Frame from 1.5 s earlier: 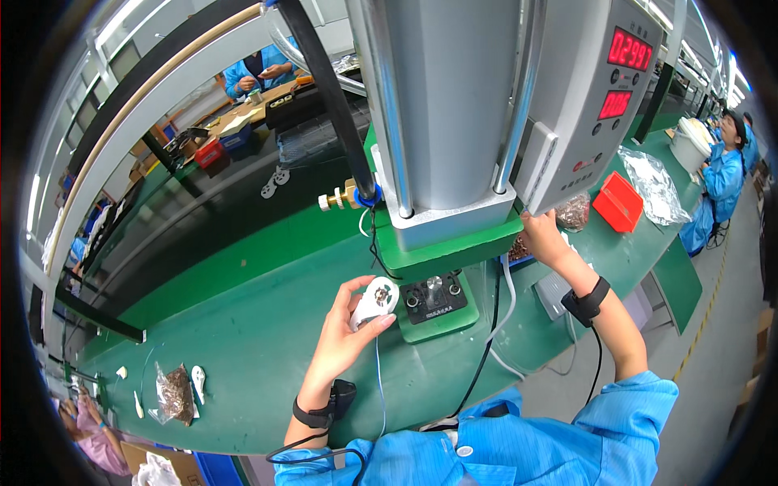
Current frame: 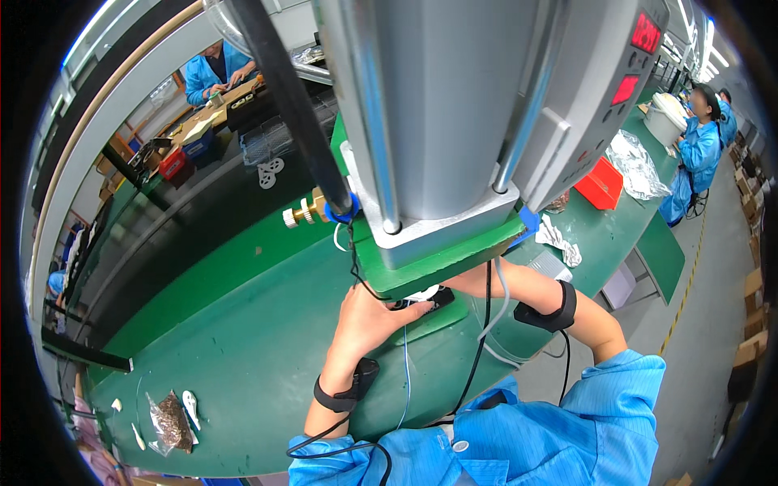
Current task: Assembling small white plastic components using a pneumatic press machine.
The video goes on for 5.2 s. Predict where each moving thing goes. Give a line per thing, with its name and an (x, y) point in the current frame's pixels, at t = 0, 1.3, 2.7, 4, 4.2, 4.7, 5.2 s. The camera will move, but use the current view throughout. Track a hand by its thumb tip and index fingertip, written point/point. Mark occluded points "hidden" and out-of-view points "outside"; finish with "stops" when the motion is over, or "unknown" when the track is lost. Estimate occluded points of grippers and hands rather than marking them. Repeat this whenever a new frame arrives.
white plastic housing with wire: (419, 295) (404, 298) (419, 285) (402, 279) (416, 281) (418, 280) (363, 288)
left hand: (425, 309)/(409, 278) (389, 310)/(379, 299) (389, 310)/(385, 324) (362, 283)/(355, 305) (379, 297)/(372, 322) (366, 280)/(372, 303) (296, 267)/(310, 282)
right hand: (425, 278)/(415, 261) (548, 250)/(568, 206) (519, 260)/(534, 224) (537, 269)/(554, 227) (594, 306)/(625, 278) (626, 342)/(657, 325) (615, 344)/(646, 326)

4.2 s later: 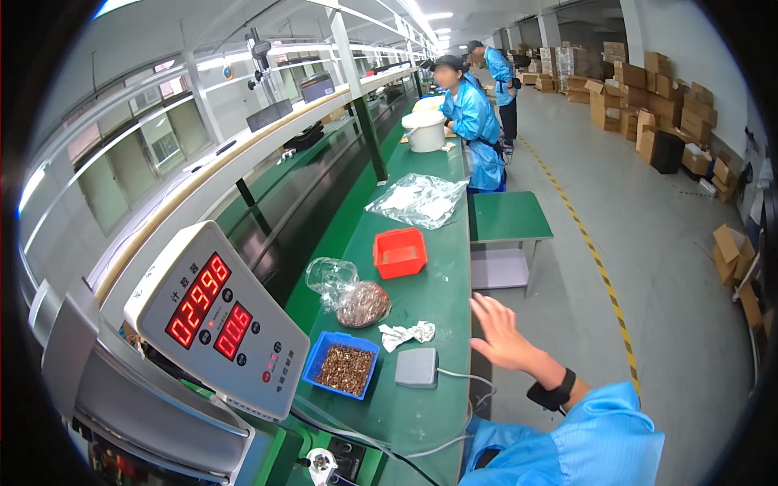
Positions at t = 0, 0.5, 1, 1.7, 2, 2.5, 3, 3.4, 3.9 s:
white plastic housing with wire: (320, 464) (318, 463) outside hidden hidden hidden outside stops
left hand: outside (296, 484)/outside outside outside outside/(276, 485) outside outside outside outside
right hand: (469, 348)/(469, 305) (527, 329)/(537, 290) (521, 341)/(529, 302) (515, 347)/(521, 307) (504, 351)/(509, 312) (506, 354)/(511, 317) (468, 361)/(462, 322) (445, 349)/(447, 314) (442, 348)/(438, 316)

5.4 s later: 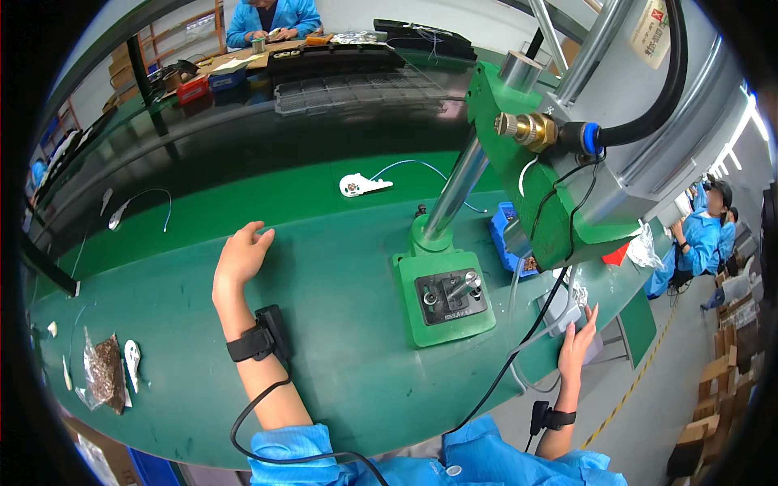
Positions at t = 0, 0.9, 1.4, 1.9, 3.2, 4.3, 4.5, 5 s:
white plastic housing with wire: (115, 220) (115, 220) (115, 220) (115, 220) (265, 199) (378, 277) (354, 261) (485, 280)
left hand: (269, 233)/(258, 224) (266, 231)/(259, 225) (243, 222)/(220, 224) (234, 216)/(227, 213) (270, 194)/(246, 191) (376, 288)/(369, 237) (367, 274)/(340, 209) (470, 297)/(460, 256)
right hand: (573, 324)/(598, 305) (577, 326)/(600, 307) (582, 313)/(598, 290) (538, 262)/(530, 251) (517, 243)/(522, 246) (523, 245)/(520, 244) (541, 256)/(538, 249) (555, 286)/(559, 276)

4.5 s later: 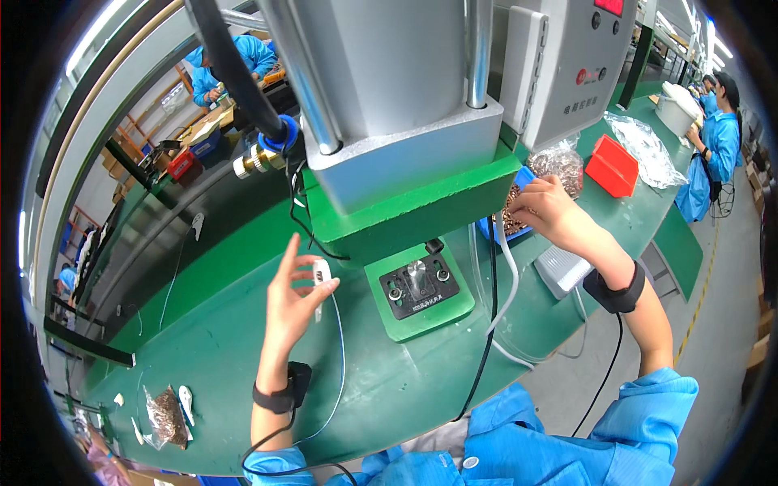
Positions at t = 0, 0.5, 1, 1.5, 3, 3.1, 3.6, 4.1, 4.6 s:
white plastic housing with wire: (321, 278) (415, 270) (426, 270) hidden (389, 265) (389, 266) (400, 264) (382, 278) (400, 280)
left hand: (335, 286)/(298, 236) (426, 287)/(406, 248) (436, 287)/(412, 249) (433, 291)/(417, 256) (440, 295)/(420, 247) (440, 295)/(418, 252) (421, 300)/(396, 259) (399, 293)/(377, 283) (391, 264)/(392, 284)
right hand: (519, 218)/(513, 211) (527, 251)/(528, 239) (440, 257)/(429, 243) (446, 255)/(434, 231) (428, 264)/(417, 245) (427, 266)/(416, 246) (471, 256)/(464, 237) (553, 250)/(561, 209) (595, 279)/(597, 240)

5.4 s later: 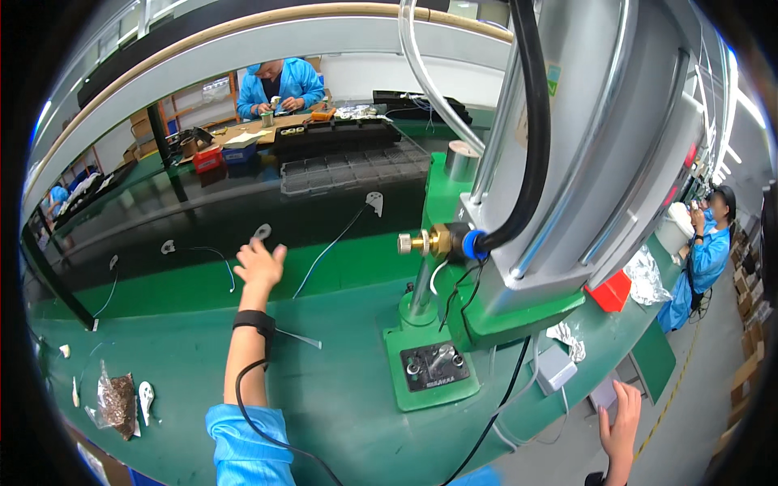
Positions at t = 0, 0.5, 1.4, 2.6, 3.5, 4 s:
white plastic housing with wire: (261, 233) (458, 194) stops
white plastic housing with wire: (374, 202) (383, 212) (332, 289) hidden (432, 352) (436, 348)
left hand: (283, 253)/(262, 247) (326, 264)/(320, 266) (340, 306)/(315, 287) (454, 366)/(440, 336) (454, 364)/(441, 348) (458, 365)/(447, 344)
right hand: (605, 413)/(618, 385) (604, 416)/(616, 389) (593, 400)/(601, 375) (529, 312)/(530, 301) (462, 344)/(453, 327) (460, 346)/(452, 335)

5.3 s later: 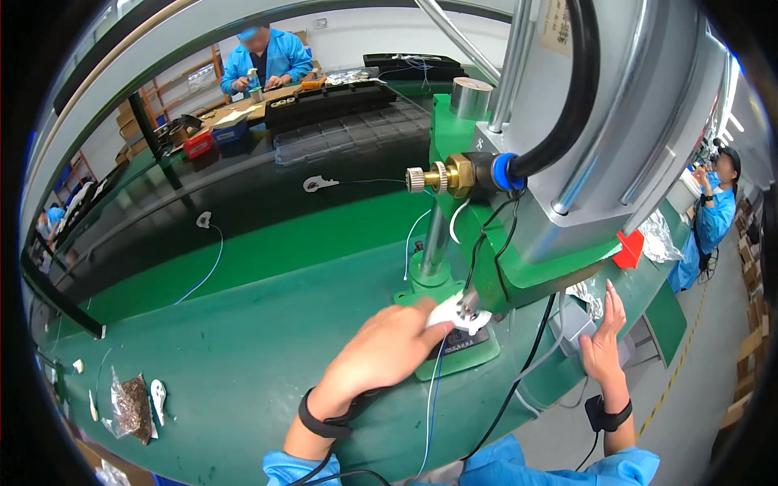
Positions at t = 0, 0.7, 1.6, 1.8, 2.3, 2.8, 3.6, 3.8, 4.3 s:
white plastic housing with wire: (459, 315) (312, 190) (273, 185) (273, 185) (273, 185) (273, 185) (273, 185) (273, 185) hidden
white plastic housing with wire: (319, 183) (319, 183) hidden hidden (165, 207) (151, 386) hidden hidden hidden
white plastic housing with wire: (204, 220) (204, 220) (204, 220) (197, 219) (185, 218) (176, 397) (201, 370) stops
left hand: (447, 328)/(428, 316) (300, 219)/(288, 226) (283, 165)/(288, 152) (281, 210)/(269, 197) (222, 232)/(229, 220) (215, 389)/(210, 385) unknown
right hand: (581, 334)/(608, 294) (580, 340)/(607, 314) (577, 350)/(582, 343) (580, 343)/(588, 332) (589, 337)/(607, 320) (572, 331)/(597, 310) (553, 287)/(549, 271) (548, 286)/(545, 271) (518, 272)/(510, 255)

